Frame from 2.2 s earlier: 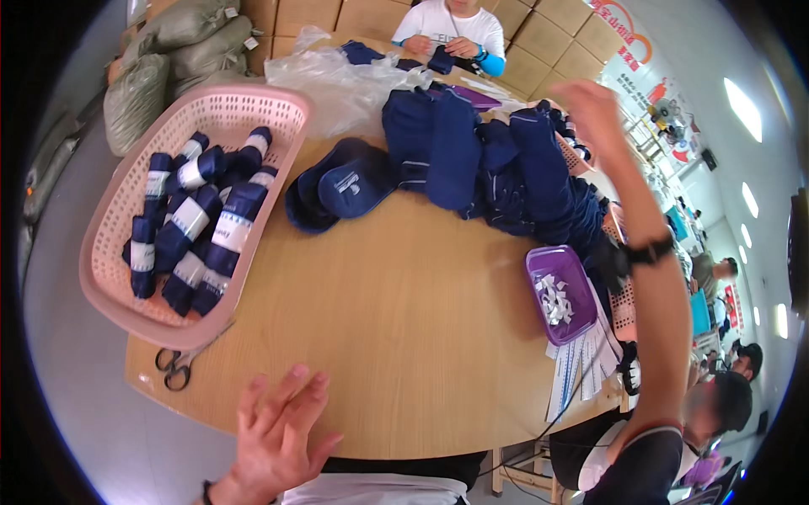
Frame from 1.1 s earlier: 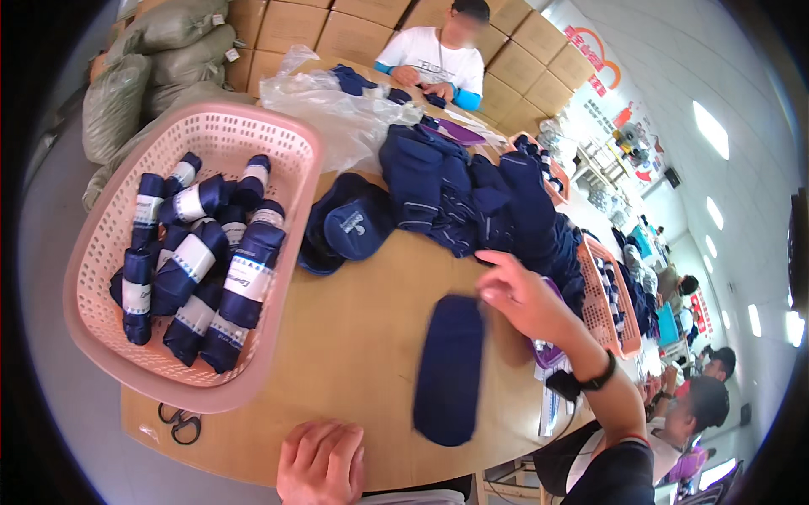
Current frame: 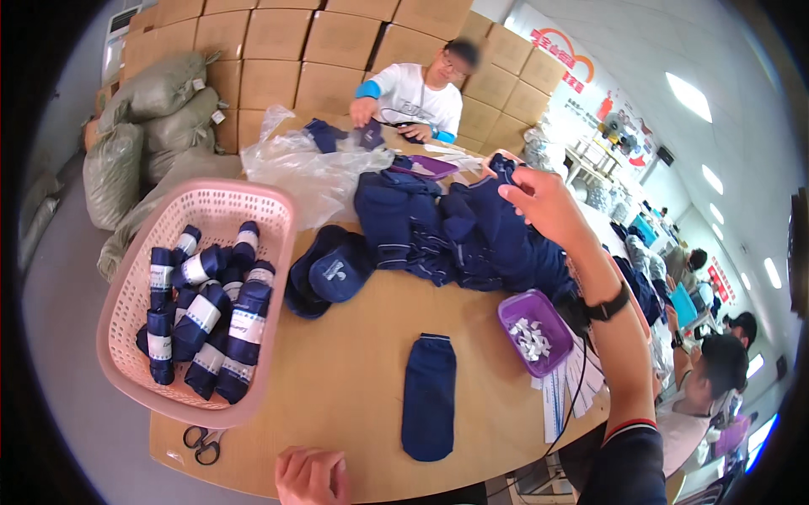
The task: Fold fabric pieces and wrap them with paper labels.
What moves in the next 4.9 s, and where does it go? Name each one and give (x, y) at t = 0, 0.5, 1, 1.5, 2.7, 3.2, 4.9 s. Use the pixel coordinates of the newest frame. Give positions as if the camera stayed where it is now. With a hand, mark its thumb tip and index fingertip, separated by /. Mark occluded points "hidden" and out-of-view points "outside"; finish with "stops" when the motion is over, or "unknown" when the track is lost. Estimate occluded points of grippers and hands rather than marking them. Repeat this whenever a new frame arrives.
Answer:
navy sock: (429, 398) (429, 398) (429, 398) (429, 398) (430, 399) (434, 417) (430, 464)
navy sock: (508, 202) outside outside (471, 496) (432, 396) (434, 413) (430, 464)
left hand: (339, 461)/(337, 455) outside/(445, 499) outside outside/(433, 462) (401, 458)/(407, 447) (415, 488)/(423, 480) outside/(399, 480)
right hand: (503, 193)/(516, 200) outside/(522, 495) outside (488, 501)/(467, 459) (430, 325)/(429, 320) (423, 350)/(425, 340) (450, 494)/(450, 489)

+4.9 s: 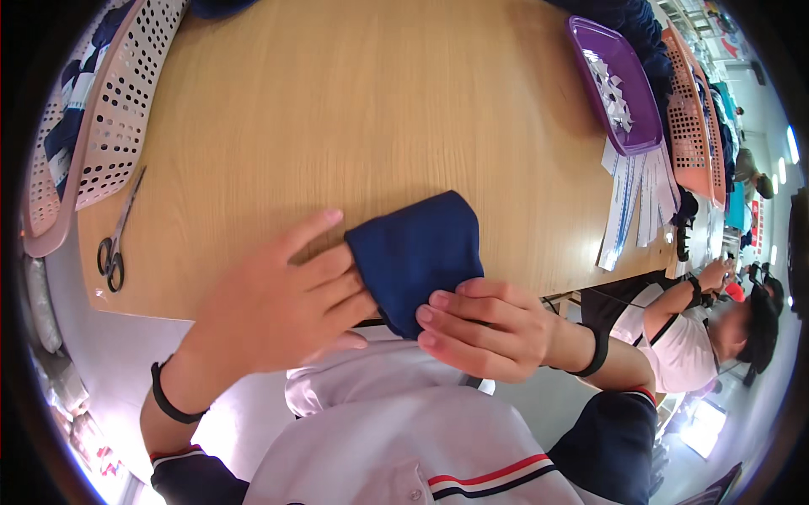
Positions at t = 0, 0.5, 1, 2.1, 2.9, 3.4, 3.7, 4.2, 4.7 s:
navy sock: (415, 259) (497, 146) (500, 98) (524, 82) stops
navy sock: (415, 259) (496, 146) (500, 99) (524, 82) stops
navy satin eye mask: (222, 6) (222, 6) (222, 6) (406, 150) (403, 197) (405, 195) (402, 196) (401, 210) (410, 212)
left hand: (357, 339)/(361, 284) (378, 272)/(363, 176) (284, 244)/(297, 217) (264, 227)/(271, 175) (336, 220)/(381, 142) (332, 195)/(387, 142) (386, 229)/(398, 126) (378, 238)/(390, 83) (357, 244)/(395, 103)
right hand: (436, 327)/(435, 322) (508, 86)/(492, 75) (493, 106)/(510, 37) (499, 217)/(462, 233) (453, 243)/(459, 226) (453, 440)/(403, 384) (435, 435)/(391, 356) (415, 223)/(438, 217) (400, 167)/(441, 166)

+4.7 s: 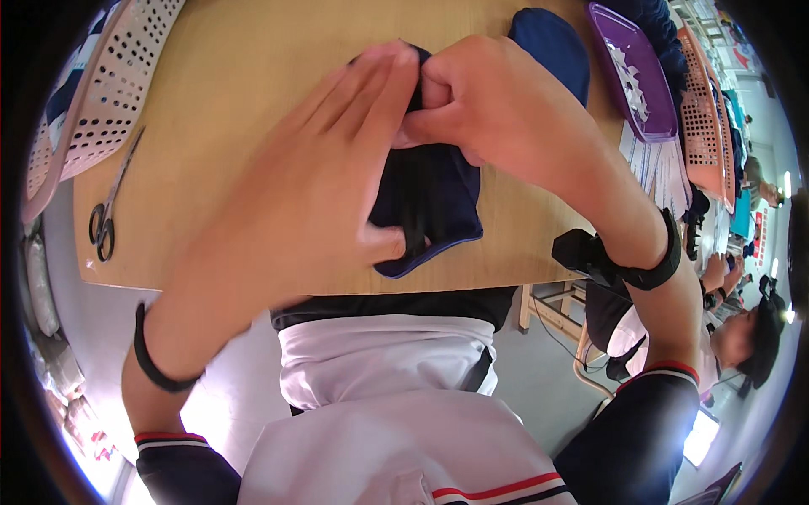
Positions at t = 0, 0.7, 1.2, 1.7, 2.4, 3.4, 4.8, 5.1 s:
navy sock: (554, 50) (538, 68) (603, 46) (429, 123) (404, 168) (434, 193) hidden hidden
navy sock: (554, 50) (538, 68) (603, 46) (429, 123) (404, 168) (434, 193) hidden hidden
navy satin eye mask: (427, 177) (423, 139) (433, 127) (450, 237) (466, 257) (428, 245) (423, 118) (422, 143)
left hand: (364, 216)/(415, 63) (375, 271)/(448, 192) (402, 269)/(457, 190) (394, 272)/(447, 208) (396, 295)/(469, 237) (334, 235)/(420, 133) (389, 274)/(415, 218) (357, 281)/(461, 213)
right hand: (415, 134)/(458, 136) (533, 35)/(545, 25) (631, 30)/(623, 16) (433, 64)/(426, 49) (387, 149)/(337, 109) (398, 175)/(346, 118) (456, 197)/(438, 153) (458, 88)/(422, 63)

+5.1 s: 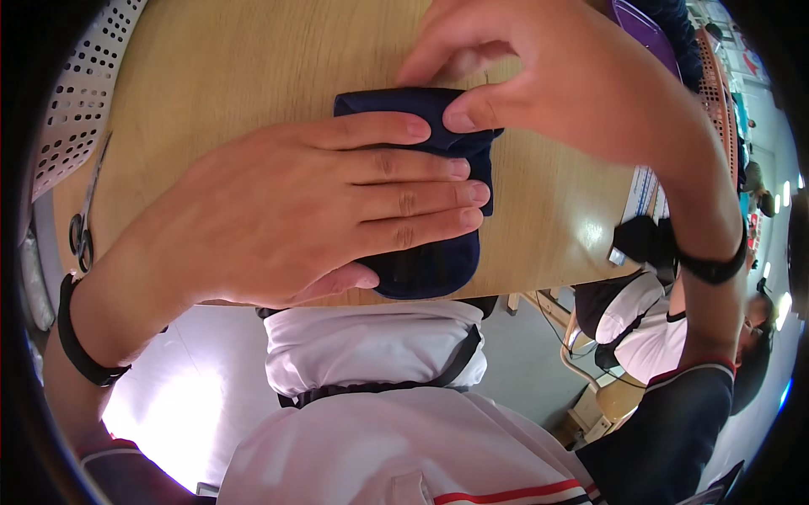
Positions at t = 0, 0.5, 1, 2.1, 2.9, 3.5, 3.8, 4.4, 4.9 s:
navy satin eye mask: (423, 145) (398, 155) (385, 183) (439, 201) (465, 244) (490, 281) (469, 261) (419, 223) (546, 332)
white paper label with blue trim: hidden hidden hidden hidden hidden hidden hidden (612, 200) (463, 204)
left hand: (346, 281)/(460, 218) (363, 289)/(430, 256) (352, 314)/(370, 298) (422, 248)/(451, 224) (420, 231)/(484, 168) (506, 332)/(437, 196) (503, 318)/(443, 191) (417, 286)/(376, 143) (561, 399)/(529, 269)
right hand: (474, 91)/(430, 51) (459, 168)/(440, 137) (446, 216)/(434, 197) (464, 226)/(454, 197) (462, 237)/(464, 223) (491, 328)/(495, 160) (575, 260)/(599, 135) (568, 288)/(594, 260) (503, 370)/(524, 388)

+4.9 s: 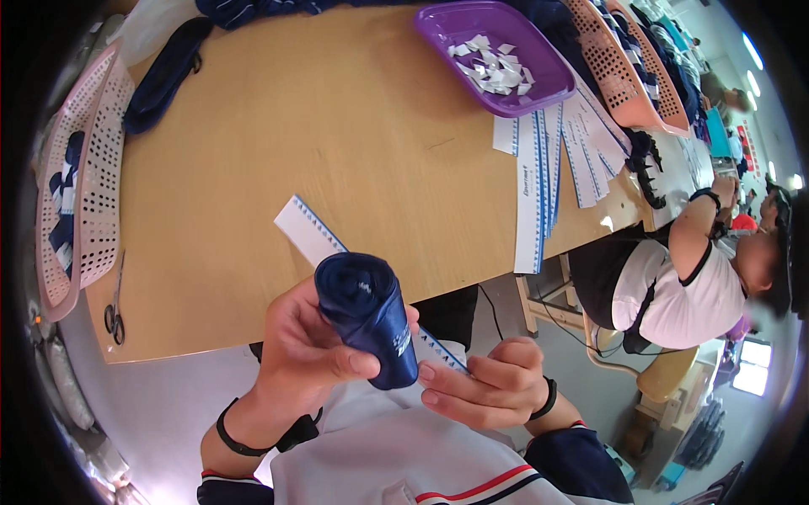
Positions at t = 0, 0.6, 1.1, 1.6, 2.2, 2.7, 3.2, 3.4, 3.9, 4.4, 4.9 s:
navy satin eye mask: (370, 318) (347, 335) (325, 267) (321, 258) (363, 217) (378, 248) (412, 261) (397, 274) (372, 197) (388, 206) (384, 237)
white paper label with blue trim: (331, 250) (458, 156) (317, 317) (314, 315) (322, 246) (348, 233) (377, 302) (364, 289) (372, 252) (387, 247) (367, 253)
left hand: (379, 370)/(372, 277) (354, 406)/(339, 297) (296, 295)/(316, 246) (297, 284)/(320, 238) (316, 285)/(301, 244) (317, 239)/(297, 232) (327, 288)/(290, 282) (321, 304)/(293, 299) (313, 274)/(285, 228) (353, 291)/(328, 239) (297, 251)/(270, 237)
right hand: (435, 378)/(439, 387) (447, 197)/(422, 177) (344, 293)/(323, 176) (354, 249)/(333, 177) (321, 253)/(333, 190) (367, 295)/(385, 188) (367, 351)/(385, 217) (352, 359)/(368, 230) (349, 256)/(339, 170) (365, 271)/(346, 168) (385, 269)/(360, 181)

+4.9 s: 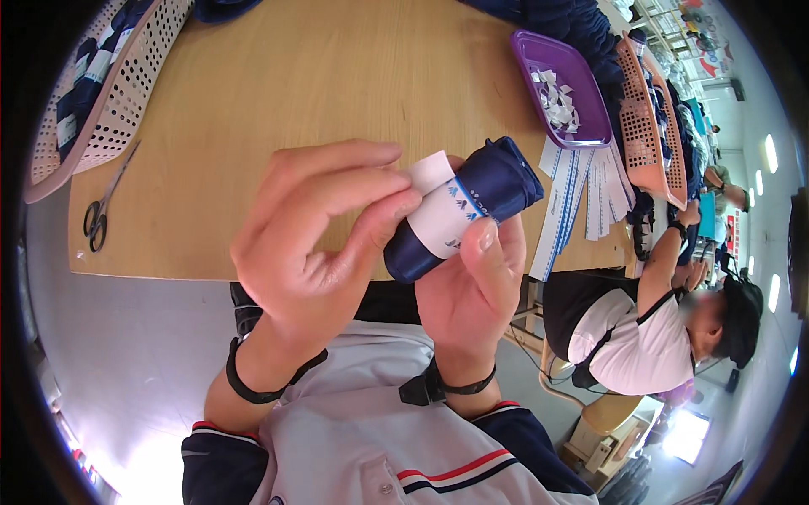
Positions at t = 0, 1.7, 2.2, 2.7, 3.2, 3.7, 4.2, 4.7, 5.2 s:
navy satin eye mask: (461, 208) (582, 199) (551, 228) (472, 357) hidden (127, 12) stops
white paper label with blue trim: (445, 217) (590, 194) (551, 229) (283, 58) hidden (127, 13) stops
navy sock: hidden hidden hidden hidden outside outside outside hidden (340, 168)
left hand: (392, 192)/(390, 166) (400, 210)/(400, 205) (596, 106)/(625, 103) (470, 344)/(521, 323) unknown
right hand: (493, 230)/(473, 153) (627, 204)/(603, 149) (588, 197)/(586, 204) (390, 302)/(346, 286) (435, 269)/(360, 284) outside outside unknown

